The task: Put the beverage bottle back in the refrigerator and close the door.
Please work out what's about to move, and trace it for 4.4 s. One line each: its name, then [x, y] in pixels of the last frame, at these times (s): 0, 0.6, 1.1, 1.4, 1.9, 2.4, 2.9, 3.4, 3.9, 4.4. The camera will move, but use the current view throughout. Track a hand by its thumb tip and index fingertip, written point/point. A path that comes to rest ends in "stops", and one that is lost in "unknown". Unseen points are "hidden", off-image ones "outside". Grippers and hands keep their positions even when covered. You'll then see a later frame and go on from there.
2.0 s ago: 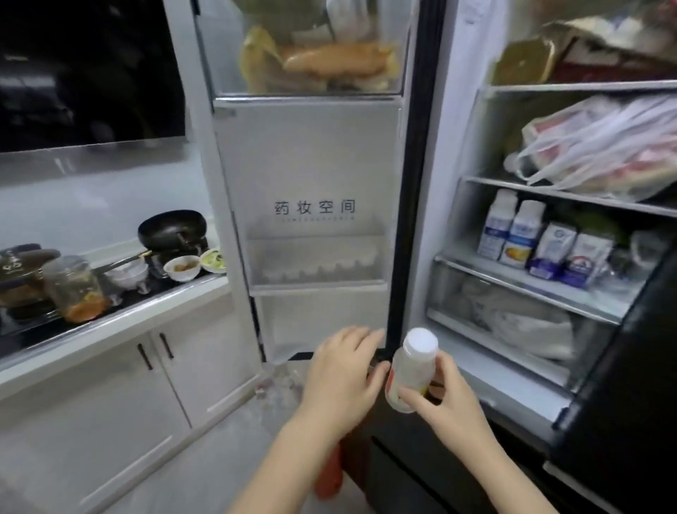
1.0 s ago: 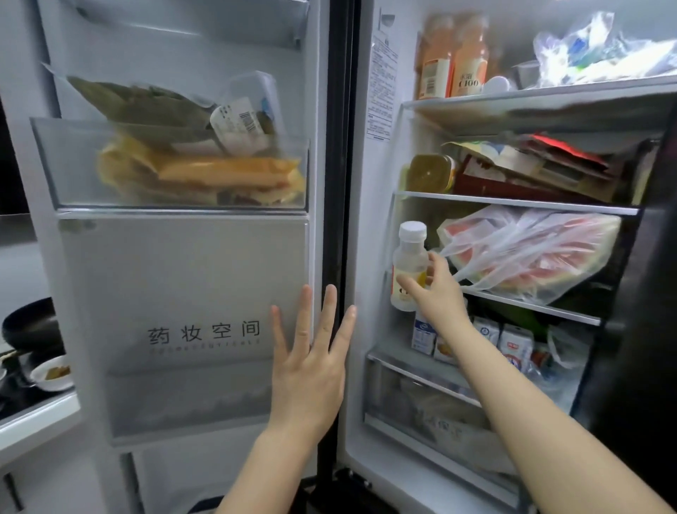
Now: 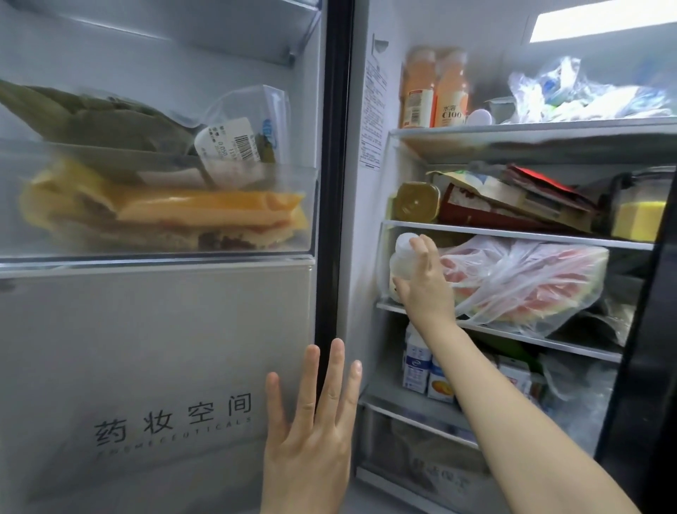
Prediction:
small white-capped beverage bottle: [403, 266] [400, 282] [401, 284] [401, 284] [401, 284] [401, 284] hidden hidden hidden hidden
black refrigerator door with white inner shelves: [159, 286] [159, 286] [159, 286] [159, 286] [159, 286] [159, 286] [159, 286] [136, 320] [91, 379] outside
left hand: [317, 413]/[340, 356] [316, 414]/[340, 355] [318, 427]/[334, 359] [331, 438]/[342, 370] outside outside outside outside/[23, 507] outside outside
right hand: [398, 279]/[410, 241] [395, 320]/[389, 287] [380, 353]/[378, 321] [392, 414]/[386, 374] outside outside outside outside outside outside

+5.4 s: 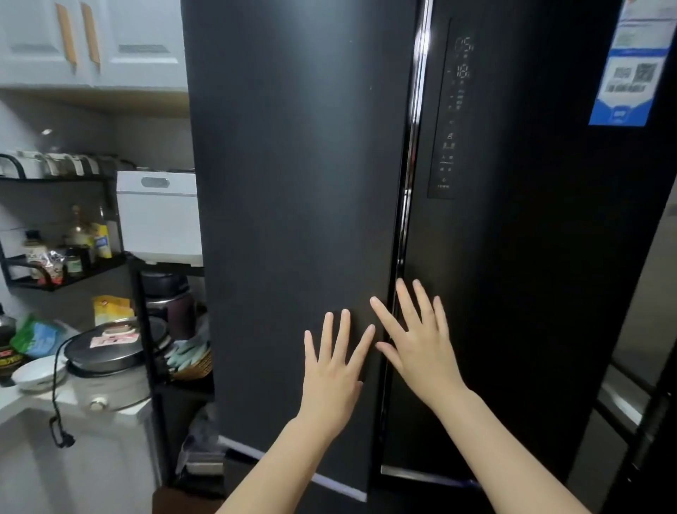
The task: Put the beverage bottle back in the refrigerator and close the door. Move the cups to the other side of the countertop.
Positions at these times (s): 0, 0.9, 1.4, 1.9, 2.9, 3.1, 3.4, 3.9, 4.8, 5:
black refrigerator door with white inner shelves: [301, 238] [309, 241] [304, 268] [304, 268] hidden hidden hidden hidden hidden hidden
left hand: [358, 393]/[363, 326] [356, 366]/[368, 310] [298, 423]/[292, 384] outside unknown
right hand: [381, 347]/[381, 296] [387, 335]/[387, 285] [332, 398]/[332, 354] outside unknown

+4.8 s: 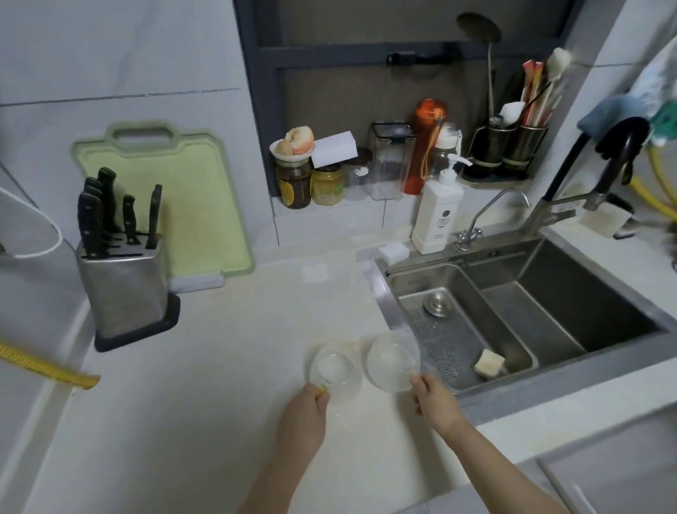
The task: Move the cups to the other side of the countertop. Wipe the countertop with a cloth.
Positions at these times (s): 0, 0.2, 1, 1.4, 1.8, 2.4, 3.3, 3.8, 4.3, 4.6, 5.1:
clear glass cup with yellow handle: [335, 372] [370, 356] [613, 353] outside outside outside outside outside stops
clear glass cup with yellow handle: [392, 362] [429, 354] outside outside outside outside outside outside stops
left hand: [321, 389]/[319, 399] [357, 371]/[352, 380] [610, 364]/[597, 374] outside/[676, 355] outside outside outside outside outside outside [633, 251]/[616, 245]
right hand: [413, 375]/[412, 390] [448, 369]/[447, 384] outside outside outside outside outside outside outside outside [667, 250]/[655, 245]

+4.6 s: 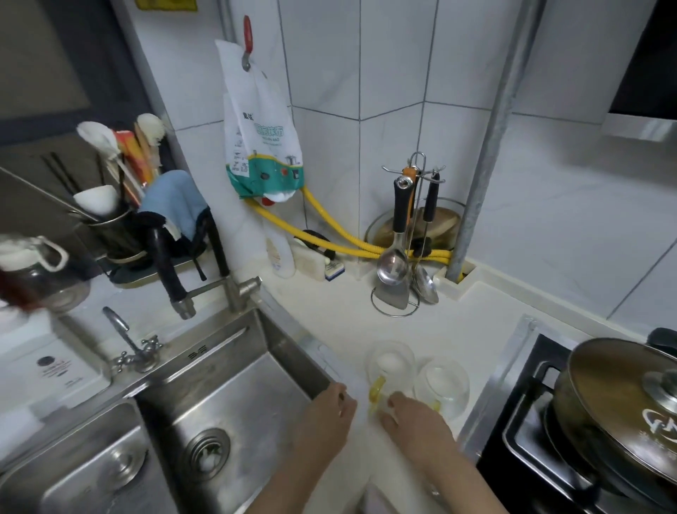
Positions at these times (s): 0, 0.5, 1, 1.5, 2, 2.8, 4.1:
blue cloth with black trim: [172, 203] [172, 203] [172, 203] [174, 207] [148, 200] outside hidden
left hand: [354, 394]/[348, 389] [225, 368]/[220, 358] [123, 221]/[144, 238] [161, 197]/[189, 219] [116, 191]/[122, 191] outside unknown
right hand: [378, 404]/[386, 400] [259, 355]/[264, 340] [194, 207]/[207, 213] [177, 191]/[214, 211] [164, 182]/[173, 175] [35, 447]/[36, 447] outside

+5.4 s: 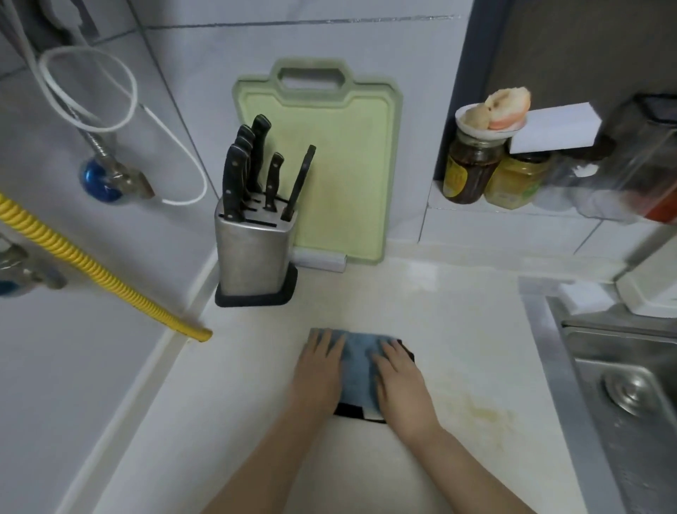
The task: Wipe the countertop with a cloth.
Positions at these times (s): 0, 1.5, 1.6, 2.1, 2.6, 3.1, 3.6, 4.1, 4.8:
blue cloth with black trim: [360, 372] [478, 318] [493, 320] [500, 353] [430, 393] [325, 377] [275, 372] [344, 385] [487, 384]
left hand: [340, 358]/[338, 327] [480, 311]/[475, 284] [494, 313]/[491, 286] [500, 354]/[501, 326] [424, 397]/[423, 361] [318, 386]/[316, 357] [266, 372]/[260, 342] [339, 383]/[332, 348] [481, 377]/[479, 342]
right hand: [382, 381]/[375, 356] [488, 317]/[488, 293] [501, 319]/[505, 295] [509, 360]/[521, 332] [431, 404]/[449, 372] [325, 384]/[337, 350] [275, 379]/[280, 342] [347, 394]/[353, 355] [496, 397]/[505, 361]

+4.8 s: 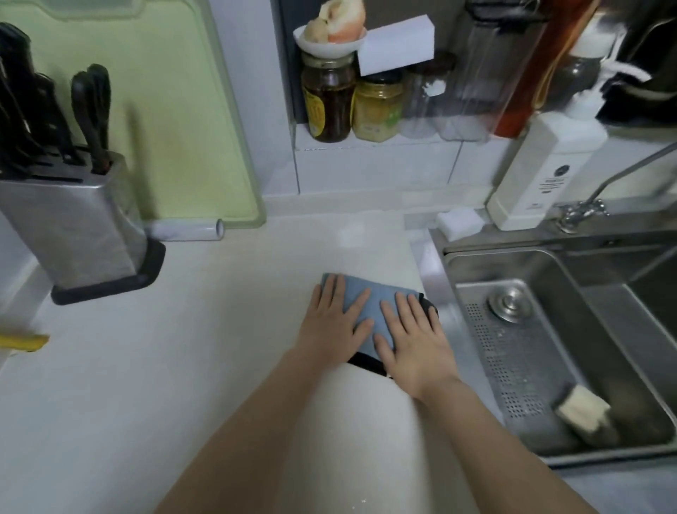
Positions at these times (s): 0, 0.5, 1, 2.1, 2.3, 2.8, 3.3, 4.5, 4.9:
blue cloth with black trim: [372, 321] [422, 380] [373, 362] [141, 369] [107, 399] [114, 435] [214, 354] [424, 418] [358, 449]
left hand: [367, 317]/[363, 282] [414, 384]/[409, 340] [360, 366]/[357, 331] [139, 370]/[121, 332] [103, 402]/[84, 360] [118, 433]/[86, 395] [212, 353]/[199, 314] [419, 434]/[398, 395] [346, 459]/[344, 400]
right hand: [378, 331]/[386, 294] [428, 396]/[443, 351] [373, 357]/[402, 321] [143, 362]/[164, 319] [107, 395]/[129, 345] [125, 431]/[142, 376] [219, 348]/[229, 309] [438, 421]/[457, 376] [367, 452]/[381, 399]

